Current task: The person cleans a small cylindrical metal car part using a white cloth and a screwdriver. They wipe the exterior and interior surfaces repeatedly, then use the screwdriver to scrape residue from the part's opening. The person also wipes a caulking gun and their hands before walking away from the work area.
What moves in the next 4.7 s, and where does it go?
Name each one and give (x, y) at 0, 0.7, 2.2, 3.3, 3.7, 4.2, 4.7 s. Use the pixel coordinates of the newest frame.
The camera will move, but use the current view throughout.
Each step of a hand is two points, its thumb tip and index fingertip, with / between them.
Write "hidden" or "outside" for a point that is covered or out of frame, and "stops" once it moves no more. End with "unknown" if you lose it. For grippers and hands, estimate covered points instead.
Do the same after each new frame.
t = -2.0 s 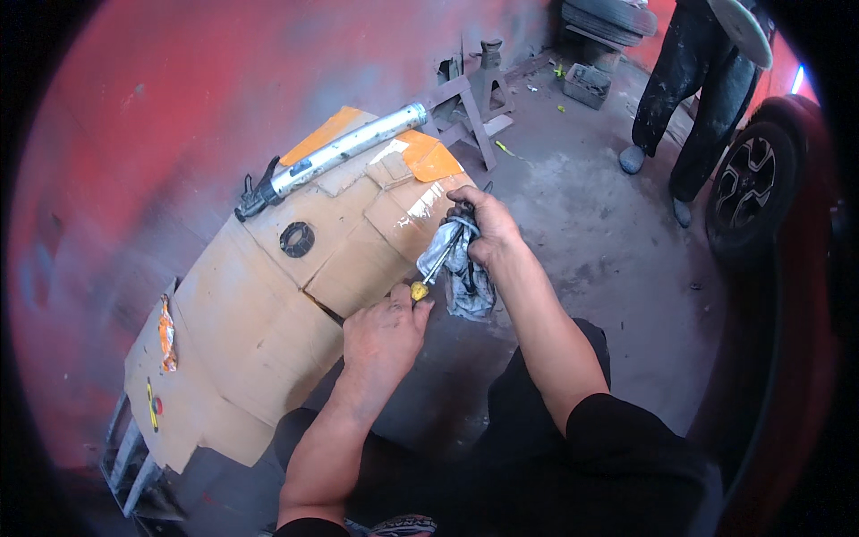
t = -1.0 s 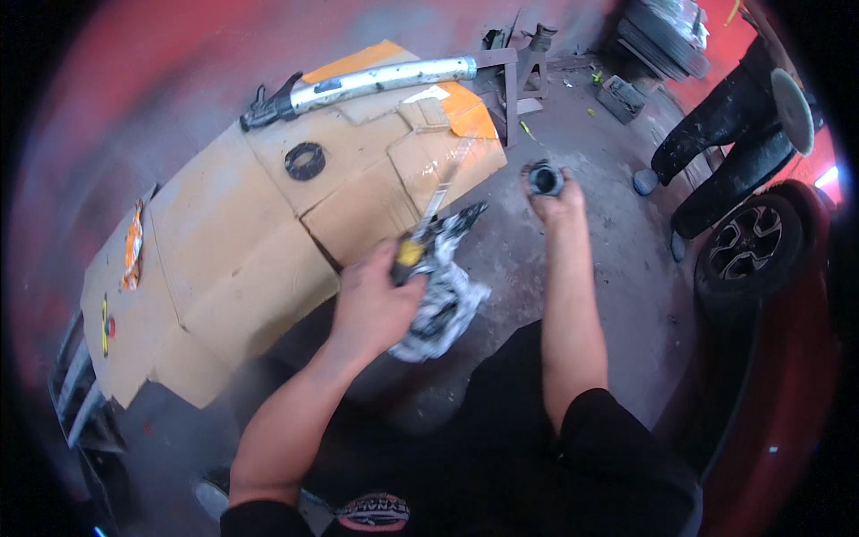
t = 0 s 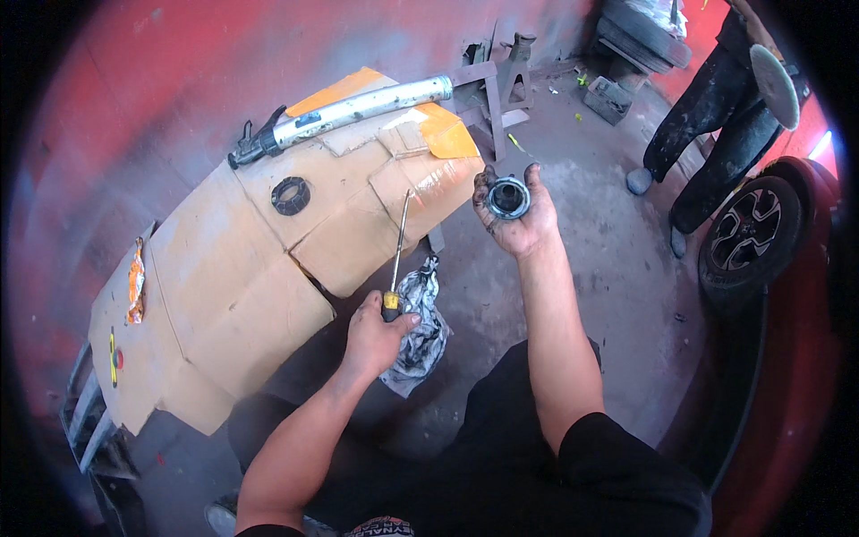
dark conical nozzle: (507, 199) (456, 255) (421, 269) (529, 194) (488, 206) (466, 217) (464, 227)
yellow and black screwdriver: (392, 298) (380, 286) (337, 234) (413, 274) (398, 285) hidden hidden
stained white cloth: (417, 330) (411, 309) (384, 266) (459, 221) (439, 254) (435, 270) (405, 313)
left hand: (414, 319)/(386, 309) (399, 301)/(380, 296) (357, 244)/(358, 237) (419, 283)/(412, 271) (416, 282)/(397, 259) (430, 258)/(422, 215) (401, 274)/(399, 266)
right hand: (534, 170)/(488, 169) (431, 255)/(434, 255) (405, 289)/(410, 266) (485, 187)/(487, 168) (445, 211)/(448, 214) (422, 233)/(422, 230) (467, 230)/(463, 215)

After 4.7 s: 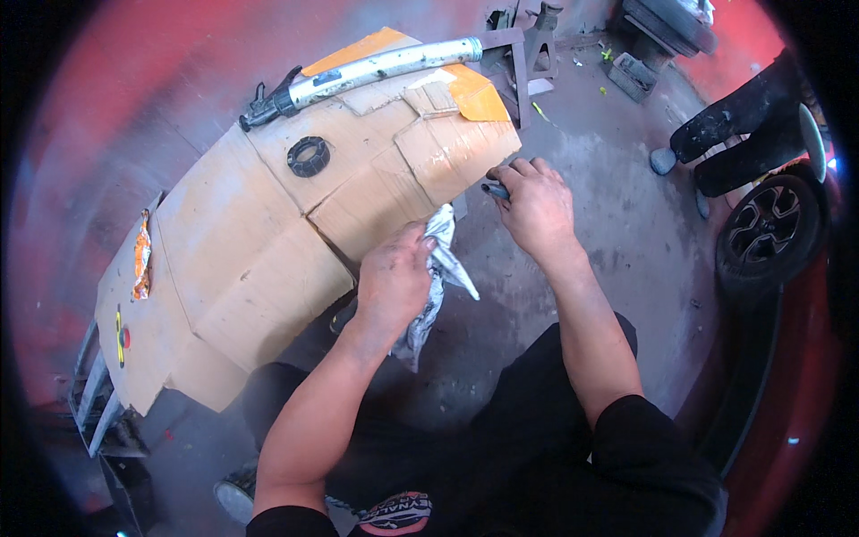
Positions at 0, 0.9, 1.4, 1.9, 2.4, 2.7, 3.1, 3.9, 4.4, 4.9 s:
dark conical nozzle: (498, 192) (478, 227) (474, 243) (513, 218) (507, 227) (514, 218) (537, 189) (544, 203) (569, 202) (515, 185)
yellow and black screwdriver: hidden (348, 284) (363, 308) (384, 294) (379, 296) (407, 322) hidden hidden hidden hidden
stained white cloth: (434, 282) (447, 265) (442, 334) (465, 291) (468, 277) (454, 339) (442, 260) (442, 237) (458, 278) (441, 286)
left hand: (431, 240)/(428, 231) (435, 256)/(431, 250) (450, 267)/(445, 265) (468, 251)/(462, 248) (462, 263)/(455, 262) (470, 259)/(477, 265) (437, 233)/(431, 233) (431, 230)/(427, 223) (468, 280)/(460, 272) (478, 316)/(465, 294)
right hand: (501, 196)/(497, 180) (496, 224)/(485, 220) (491, 236)/(484, 235) (516, 217)/(506, 190) (502, 195)/(494, 196) (516, 195)/(498, 183) (543, 169)/(533, 171) (547, 171)/(532, 169) (578, 173)/(559, 167) (535, 160)/(506, 166)

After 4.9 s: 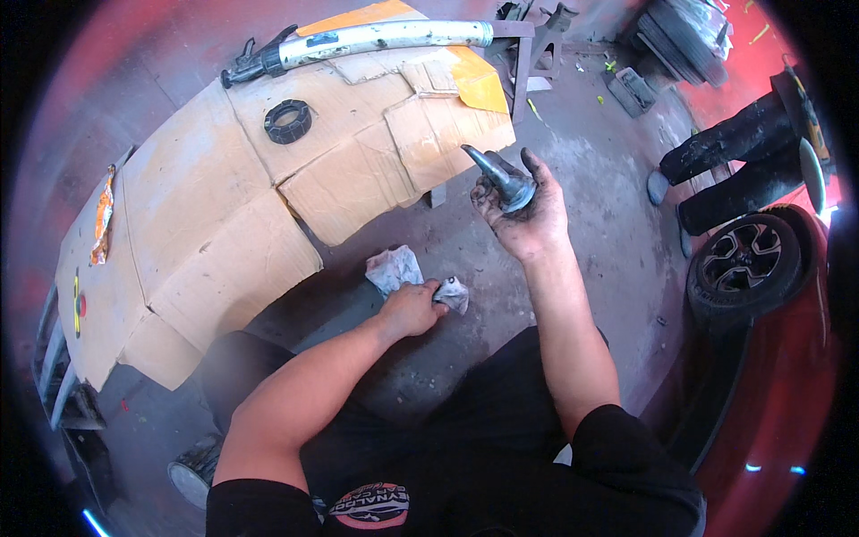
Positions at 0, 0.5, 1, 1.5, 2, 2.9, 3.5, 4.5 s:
dark conical nozzle: (505, 181) (499, 184) (439, 204) (456, 192) (443, 191) (539, 165) (423, 256) (546, 174)
yellow and black screwdriver: hidden (412, 320) (412, 320) (412, 320) (412, 320) (412, 320) (408, 308) (425, 244)
stained white cloth: (409, 275) (426, 294) (426, 294) (426, 294) (426, 294) (426, 294) (412, 287) (510, 174)
left hand: (445, 310)/(433, 286) (448, 216)/(443, 209) (423, 185)/(431, 191) (398, 170)/(399, 172) (395, 181)/(386, 173) (376, 318)/(374, 314) (390, 322)/(388, 305) (395, 271)/(384, 253)
right hand: (530, 158)/(499, 159) (520, 154)/(491, 158) (457, 176)/(424, 187) (478, 168)/(433, 176) (468, 164)/(428, 176) (556, 145)/(539, 146) (408, 267)/(417, 266) (541, 198)/(541, 174)

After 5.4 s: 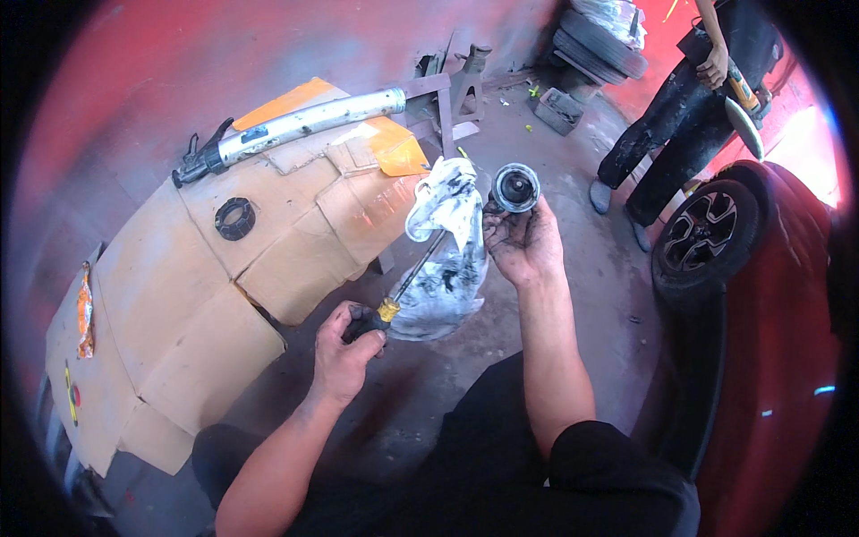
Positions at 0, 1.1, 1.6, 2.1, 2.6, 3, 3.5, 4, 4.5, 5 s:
dark conical nozzle: (515, 188) (454, 218) (440, 211) (439, 200) (427, 204) (421, 210) (451, 241) (437, 230) (428, 226) (438, 235)
yellow and black screwdriver: (388, 310) (397, 309) (374, 289) (363, 281) (365, 291) (361, 289) (377, 330) (361, 313) (359, 300) (372, 320)
stained white cloth: (444, 248) (400, 268) (422, 265) (416, 259) (402, 261) (398, 278) (415, 296) (393, 278) (418, 306) (409, 293)
left hand: (379, 334)/(375, 322) (390, 328)/(388, 322) (370, 312)/(358, 303) (362, 299)/(353, 283) (367, 305)/(355, 305) (359, 300)/(357, 304) (365, 320)/(379, 346) (371, 320)/(356, 318) (355, 305)/(348, 313) (359, 301)/(372, 341)
right hand: (533, 180)/(512, 181) (465, 223)/(439, 213) (434, 216)/(422, 210) (423, 213)/(426, 194) (420, 206)/(410, 201) (425, 200)/(418, 183) (435, 229)/(454, 227) (419, 210)/(435, 211) (421, 206)/(430, 200) (423, 212)/(429, 222)

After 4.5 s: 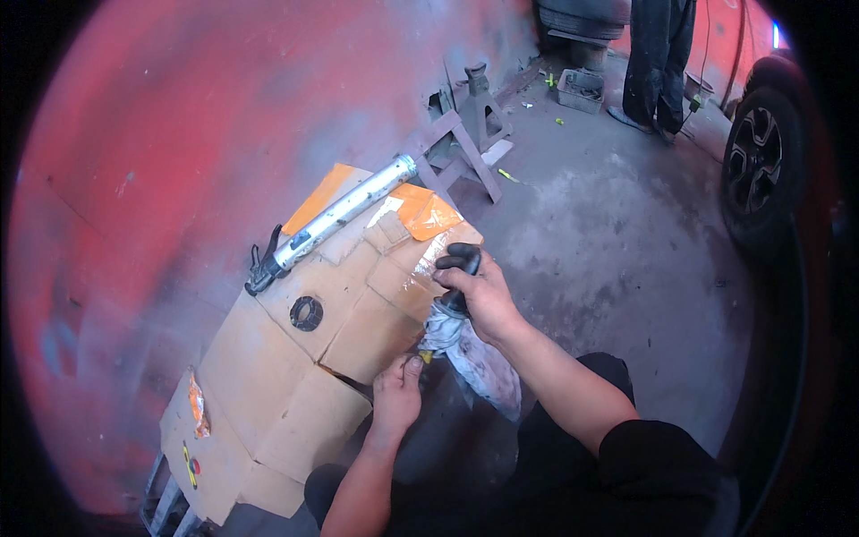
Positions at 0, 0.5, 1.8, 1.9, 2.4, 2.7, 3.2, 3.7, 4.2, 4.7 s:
dark conical nozzle: (459, 285) (468, 290) (545, 241) (534, 243) (491, 232) (429, 243) (401, 285) (423, 316) (447, 281) (412, 268)
yellow and black screwdriver: (424, 356) (436, 372) (443, 404) (453, 413) (486, 425) (469, 443) stops
black ring cap: (306, 314) (306, 314) (306, 314) (306, 314) (306, 314) (306, 314) (308, 311) (391, 288) (454, 281) (425, 291)
left hand: (420, 362)/(420, 367) (423, 358)/(440, 389) (441, 414)/(422, 412) (451, 424)/(437, 417) (471, 426)/(472, 423) (434, 396)/(420, 380) (328, 322)/(290, 301) (395, 310)/(367, 270) (451, 291)/(418, 261) (414, 260)/(407, 255)
right hand: (447, 270)/(456, 259) (449, 275)/(459, 281) (551, 208)/(529, 214) (541, 217)/(522, 214) (510, 214)/(494, 216) (455, 216)/(443, 219) (417, 257)/(407, 260) (416, 260)/(399, 270) (477, 226)/(433, 245) (431, 284)/(415, 263)

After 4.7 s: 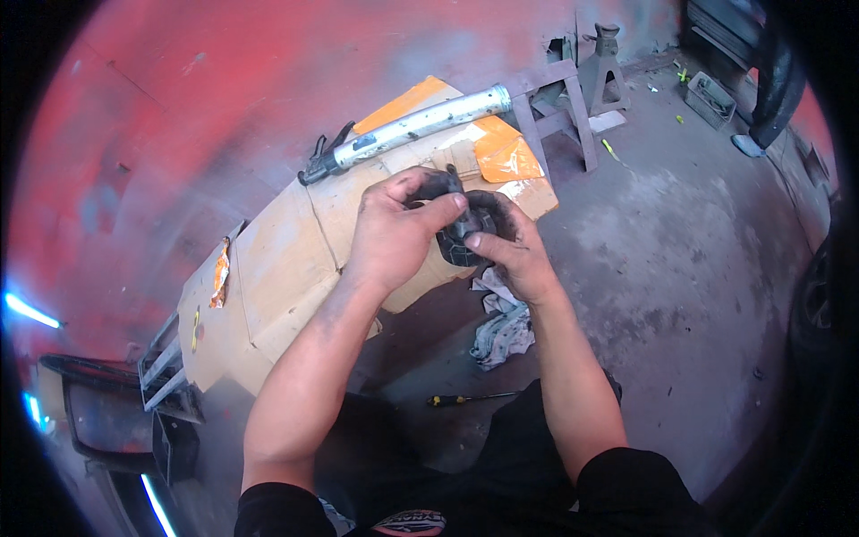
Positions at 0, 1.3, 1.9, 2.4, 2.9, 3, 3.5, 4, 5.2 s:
dark conical nozzle: (458, 208) (588, 197) (546, 195) (543, 201) (533, 198) (532, 198) (530, 198) stops
black ring cap: (463, 239) (557, 195) (505, 191) (502, 196) (498, 195) (498, 196) (495, 194) stops
silver caulking gun: (405, 130) (406, 147) (408, 188) stops
left hand: (461, 202)/(456, 192) (379, 175)/(381, 138) (384, 206)/(392, 172) (386, 209)/(390, 169) (383, 208)/(389, 170) stops
right hand: (472, 233)/(465, 203) (577, 191)/(570, 190) (514, 197)/(529, 181) (507, 205)/(523, 186) (496, 208)/(511, 187) (496, 202)/(508, 187) (484, 208)/(495, 203) (487, 210)/(504, 187) (480, 205)/(496, 199)

